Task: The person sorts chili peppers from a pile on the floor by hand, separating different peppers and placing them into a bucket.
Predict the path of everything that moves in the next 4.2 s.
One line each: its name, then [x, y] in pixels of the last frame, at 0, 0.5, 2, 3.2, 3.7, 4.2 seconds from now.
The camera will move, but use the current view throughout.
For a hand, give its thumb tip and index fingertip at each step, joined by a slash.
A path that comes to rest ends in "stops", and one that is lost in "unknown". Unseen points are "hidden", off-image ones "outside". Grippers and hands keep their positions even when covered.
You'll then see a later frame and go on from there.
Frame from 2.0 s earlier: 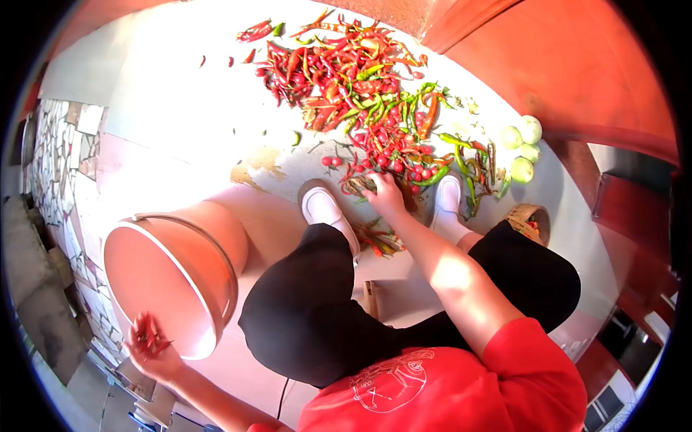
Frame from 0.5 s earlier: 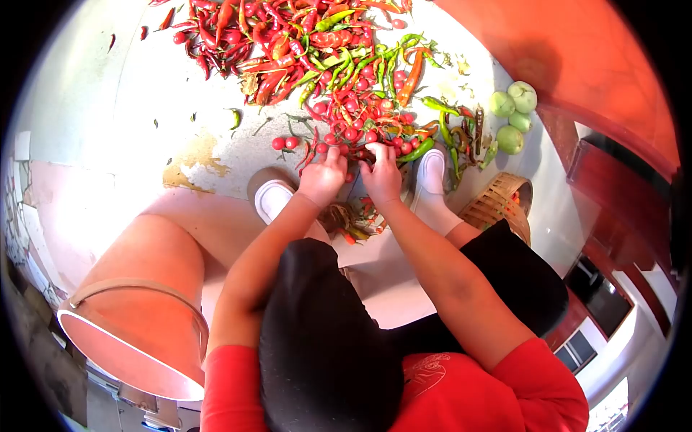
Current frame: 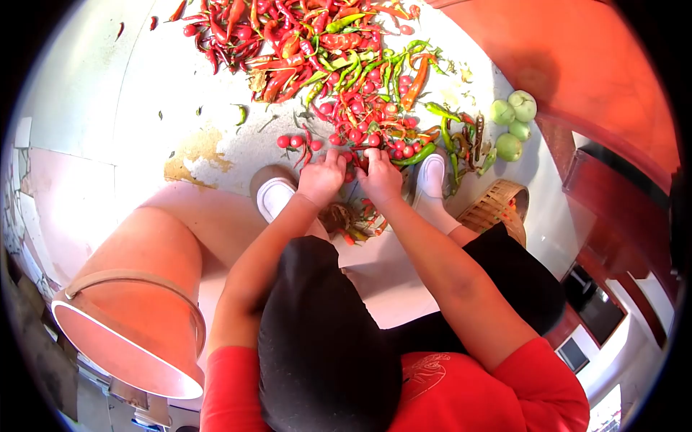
handful of red chili peppers: hidden [335, 180] [322, 180] [321, 186] [316, 186] [314, 183]
left hand: [335, 168]/[336, 162] [328, 165]/[339, 165] [312, 154]/[333, 161] [308, 152]/[334, 170] [304, 152]/[329, 168] [301, 153]/[325, 168]
right hand: [359, 169]/[369, 155] [362, 180]/[367, 170] [351, 144]/[356, 149] [330, 134]/[346, 119] [328, 132]/[335, 120] [380, 103]/[386, 94]

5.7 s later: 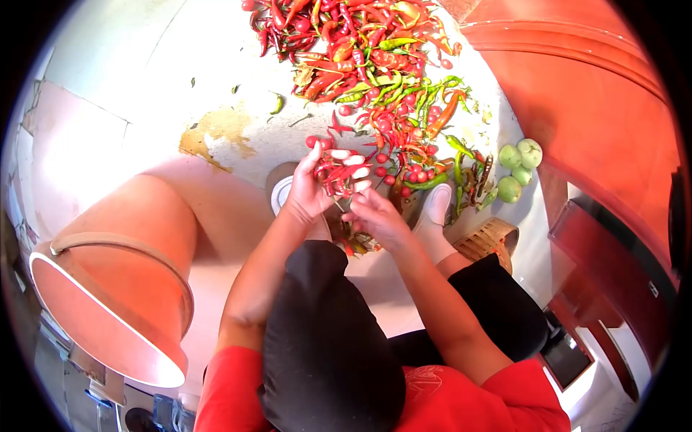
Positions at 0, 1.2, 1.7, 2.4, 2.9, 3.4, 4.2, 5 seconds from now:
handful of red chili peppers: [337, 176] [264, 215] [125, 332] hidden hidden hidden hidden hidden
small thin red chili pepper: hidden hidden hidden hidden [337, 142] [343, 141] [340, 164] [340, 165]
left hand: [316, 142]/[341, 153] [216, 181]/[261, 191] [105, 351]/[96, 329] [290, 195]/[287, 188] [331, 164]/[325, 159] [328, 163]/[326, 164] [326, 168]/[334, 161] [269, 181]/[285, 171]
right hand: [354, 201]/[350, 189] [383, 269]/[389, 267] [362, 199]/[358, 193] [336, 131]/[341, 116] [354, 154]/[355, 156] [344, 142]/[348, 138] [345, 153]/[339, 150] [334, 157]/[337, 163]

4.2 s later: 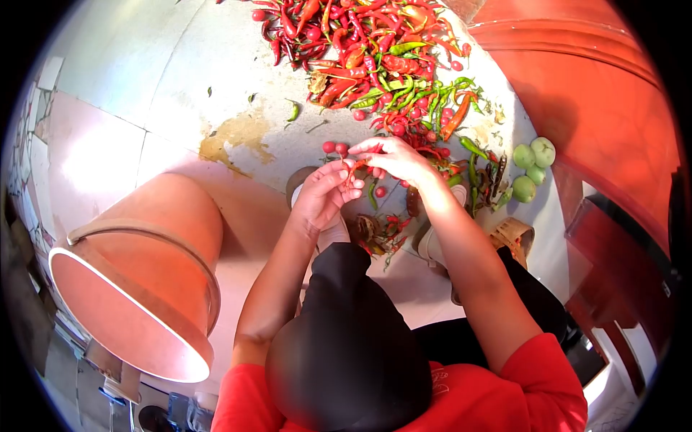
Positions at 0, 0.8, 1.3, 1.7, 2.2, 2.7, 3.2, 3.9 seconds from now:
small thin red chili pepper: [356, 168] [357, 169] [355, 162] [347, 170] [407, 191] [391, 206] [363, 185] hidden
red cherry tomato: [329, 147] [329, 147] [329, 147] [264, 156] [311, 140] [390, 150] hidden hidden
left hand: [343, 173]/[350, 166] [289, 187]/[304, 177] [303, 164]/[312, 157] [280, 154]/[265, 152] [326, 139]/[314, 138] [393, 158]/[390, 146] [355, 155]/[376, 171] [303, 182]/[319, 196]
right hand: [361, 158]/[355, 155] [350, 162]/[354, 167] [344, 169]/[350, 167] [346, 172]/[350, 167] [408, 194]/[408, 196] [391, 207]/[391, 209] [363, 192]/[367, 183] [315, 125]/[314, 121]

